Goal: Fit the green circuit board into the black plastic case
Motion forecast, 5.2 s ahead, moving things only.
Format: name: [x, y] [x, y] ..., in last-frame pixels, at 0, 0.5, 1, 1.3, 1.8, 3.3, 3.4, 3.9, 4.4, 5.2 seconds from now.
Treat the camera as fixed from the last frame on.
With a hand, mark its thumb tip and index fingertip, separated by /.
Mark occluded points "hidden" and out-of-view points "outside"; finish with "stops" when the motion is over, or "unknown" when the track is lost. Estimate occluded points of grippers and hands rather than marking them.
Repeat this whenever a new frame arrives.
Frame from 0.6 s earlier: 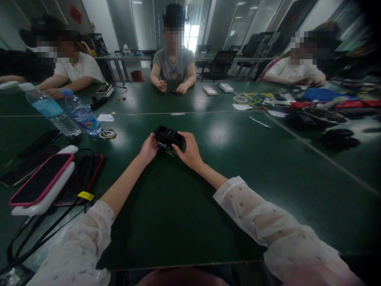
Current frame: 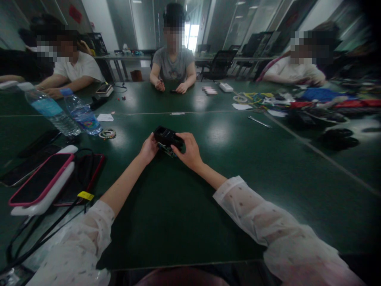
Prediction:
black plastic case: [168, 137] [168, 140] [169, 140] [168, 139] [168, 140] [177, 130] [179, 129] [181, 135] stops
right hand: [174, 146]/[175, 135] [173, 148]/[174, 137] [172, 148]/[174, 138] [172, 149]/[174, 137] [172, 148]/[174, 136] [180, 141]/[186, 130] [181, 139]/[187, 129] [184, 142]/[187, 132] stops

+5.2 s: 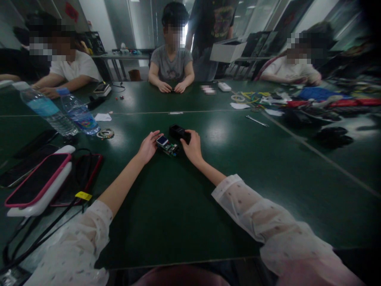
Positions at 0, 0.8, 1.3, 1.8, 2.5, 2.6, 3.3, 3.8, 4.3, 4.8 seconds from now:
black plastic case: [179, 133] [173, 133] [168, 138] [167, 140] stops
right hand: [183, 139]/[185, 131] [177, 140]/[179, 131] [173, 144]/[175, 135] [171, 147]/[172, 138] stops

